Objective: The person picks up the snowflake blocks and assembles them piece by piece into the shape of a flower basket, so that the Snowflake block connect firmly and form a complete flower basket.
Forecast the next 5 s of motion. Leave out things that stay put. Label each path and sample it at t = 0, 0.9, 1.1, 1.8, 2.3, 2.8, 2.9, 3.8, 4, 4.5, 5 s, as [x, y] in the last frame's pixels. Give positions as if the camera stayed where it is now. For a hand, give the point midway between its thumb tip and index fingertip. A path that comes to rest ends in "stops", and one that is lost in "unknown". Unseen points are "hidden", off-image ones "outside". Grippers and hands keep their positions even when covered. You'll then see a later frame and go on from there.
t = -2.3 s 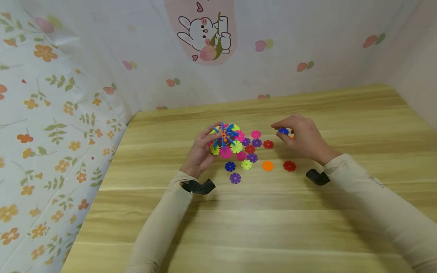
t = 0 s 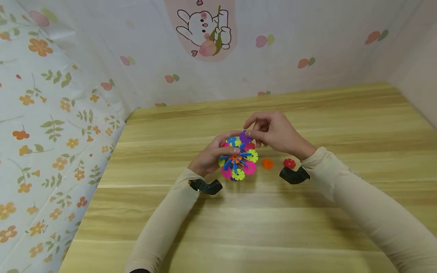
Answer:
multicolored snowflake block assembly: [237, 159] [238, 157] [238, 158] [225, 151] [218, 155] [220, 158] [217, 158] [224, 157] [232, 157] [237, 155] [236, 151]
purple snowflake block: [245, 137] [244, 140] [245, 141] [231, 133] [224, 137] [226, 140] [222, 139] [227, 139] [235, 140] [237, 138] [238, 135]
red snowflake block: [251, 146] [251, 146] [251, 146] [251, 146] [250, 146] [262, 145] [265, 146] [257, 139] [249, 141] stops
left hand: [246, 141] [245, 142] [246, 142] [230, 135] [223, 138] [226, 141] [223, 141] [228, 143] [236, 144] [239, 142] [240, 139]
right hand: [248, 133] [246, 139] [247, 141] [254, 137] [255, 147] [264, 149] [268, 147] [260, 140] [252, 141] stops

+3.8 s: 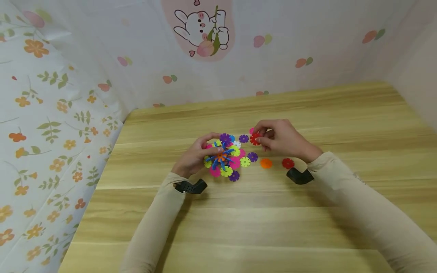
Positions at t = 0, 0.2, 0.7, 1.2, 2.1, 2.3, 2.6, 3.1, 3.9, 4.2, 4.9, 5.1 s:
multicolored snowflake block assembly: [223, 157] [230, 157] [235, 155] [235, 151] [218, 146] [224, 149] [224, 148] [226, 147] [224, 143] [227, 144] [226, 140] [225, 137]
purple snowflake block: [225, 140] [233, 140] [236, 138] [236, 135] [209, 130] [216, 132] [215, 132] [218, 130] [214, 127] [217, 128] [216, 125] [215, 123]
red snowflake block: [255, 139] [247, 141] [247, 142] [246, 140] [221, 129] [228, 131] [227, 132] [230, 130] [226, 126] [230, 127] [229, 124] [227, 121]
purple snowflake block: [253, 156] [253, 156] [253, 156] [253, 156] [253, 156] [253, 156] [253, 156] [253, 157] [249, 139] [241, 134] [238, 131] [235, 127]
left hand: [226, 143] [234, 144] [238, 142] [238, 139] [219, 133] [225, 135] [224, 135] [228, 133] [224, 131] [227, 131] [227, 129] [226, 126]
right hand: [258, 140] [250, 141] [250, 143] [249, 140] [287, 166] [288, 166] [286, 165] [253, 159] [255, 141] [248, 132] [242, 132] [239, 129]

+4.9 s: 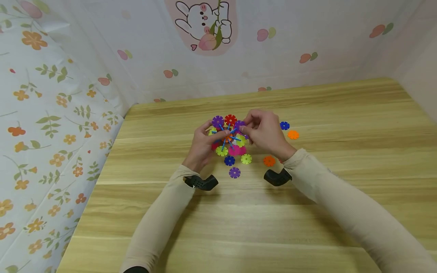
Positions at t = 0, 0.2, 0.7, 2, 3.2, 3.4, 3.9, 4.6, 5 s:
multicolored snowflake block assembly: [228, 136] [226, 134] [219, 128] [236, 135] [225, 137] [227, 139] [227, 142] [231, 144] [231, 144]
purple snowflake block: [218, 121] [217, 119] [209, 112] [221, 129] [207, 133] [208, 133] [209, 136] [212, 137] [213, 137]
red snowflake block: [231, 121] [229, 118] [222, 111] [229, 118] [215, 120] [217, 122] [218, 124] [221, 126] [222, 126]
purple snowflake block: [240, 127] [237, 124] [231, 118] [240, 118] [227, 119] [230, 121] [229, 125] [233, 126] [233, 126]
red snowflake block: [285, 159] [285, 159] [285, 159] [285, 159] [285, 159] [285, 159] [285, 158] [291, 157] [269, 146]
left hand: [229, 125] [228, 123] [216, 109] [237, 131] [228, 129] [230, 130] [230, 130] [234, 133] [234, 134]
right hand: [244, 128] [241, 125] [246, 127] [244, 121] [291, 132] [294, 145] [284, 162] [292, 161] [271, 147]

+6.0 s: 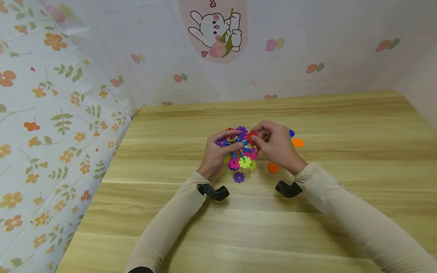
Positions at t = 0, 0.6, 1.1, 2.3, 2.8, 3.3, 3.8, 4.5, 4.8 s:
multicolored snowflake block assembly: [238, 149] [235, 150] [237, 141] [223, 134] [224, 135] [229, 139] [231, 139] [232, 142] [233, 142]
purple snowflake block: [223, 143] [220, 144] [220, 139] [206, 136] [207, 138] [211, 139] [213, 140] stops
red snowflake block: [230, 130] [228, 128] [226, 126] [208, 125] [209, 126] [214, 127] stops
purple snowflake block: [241, 132] [241, 135] [239, 124] [218, 118] [218, 120] [224, 123] [226, 123] [228, 127] [228, 127]
red snowflake block: [252, 138] [250, 140] [250, 128] [228, 118] [228, 120] [235, 123] [236, 124] [238, 129] [239, 129]
purple snowflake block: [238, 177] [238, 177] [238, 177] [237, 178] [241, 182] [250, 138] [249, 130] [247, 135] [246, 136]
left hand: [245, 138] [244, 140] [242, 137] [225, 127] [227, 130] [231, 132] [234, 134] stops
right hand: [253, 136] [251, 140] [247, 124] [239, 183] [245, 182] [252, 140] [250, 129] [248, 135] [248, 137]

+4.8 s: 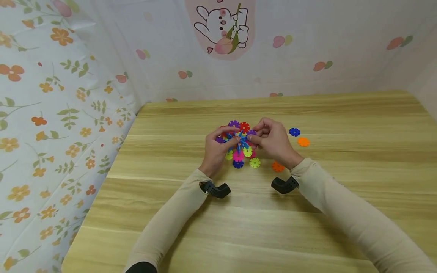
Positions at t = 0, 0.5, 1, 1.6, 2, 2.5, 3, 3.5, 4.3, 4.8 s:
multicolored snowflake block assembly: [238, 140] [232, 139] [234, 139] [238, 139] [237, 137] [238, 136] [240, 135] [241, 136] [239, 135] [240, 132]
purple snowflake block: [234, 125] [228, 124] [231, 124] [233, 124] [231, 122] [232, 121] [231, 121] [233, 121] [232, 120] [232, 116]
red snowflake block: [244, 127] [238, 124] [241, 125] [244, 124] [242, 121] [242, 120] [242, 119] [242, 120] [242, 119] [243, 115]
purple snowflake block: [251, 134] [246, 132] [249, 132] [252, 130] [251, 125] [252, 126] [252, 124] [253, 125] [252, 124] [252, 119]
red snowflake block: hidden [280, 138] [279, 141] [279, 146] [269, 144] [258, 135] [257, 133] [257, 133] [254, 134] [256, 128]
right hand: [253, 135] [277, 138] [280, 143] [281, 146] [271, 143] [260, 133] [260, 131] [260, 134] [261, 131] [251, 125]

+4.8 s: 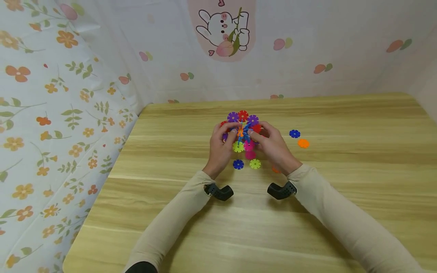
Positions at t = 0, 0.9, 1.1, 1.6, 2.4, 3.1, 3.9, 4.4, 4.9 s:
multicolored snowflake block assembly: [240, 133] [243, 137] [242, 139] [236, 140] [226, 140] [234, 142] [240, 140] [241, 143] [238, 145]
purple snowflake block: [225, 136] [239, 150] [242, 154] [238, 155] [229, 154] [237, 156] [246, 154] [245, 157] [240, 159]
red snowflake block: [224, 124] [228, 144] [229, 149] [225, 150] [216, 150] [225, 153] [233, 153] [233, 154] [229, 157]
purple snowflake block: [233, 118] [226, 132] [225, 135] [218, 138] [209, 137] [217, 141] [223, 142] [224, 142] [221, 144]
red snowflake block: [243, 116] [232, 122] [231, 125] [222, 129] hidden hidden [226, 134] stops
purple snowflake block: [253, 120] [243, 121] [241, 123] [231, 123] [222, 124] [230, 126] [234, 126] [237, 126] [234, 128]
red snowflake block: [257, 129] [254, 124] [252, 125] [242, 125] [232, 125] [240, 128] [245, 125] [248, 128] [245, 130]
left hand: [241, 127] [242, 131] [243, 135] [236, 135] [226, 134] [235, 137] [241, 136] [242, 136] [240, 139]
right hand: [252, 127] [249, 128] [248, 131] [255, 121] [257, 143] [263, 136] [260, 131] [261, 135] [257, 139]

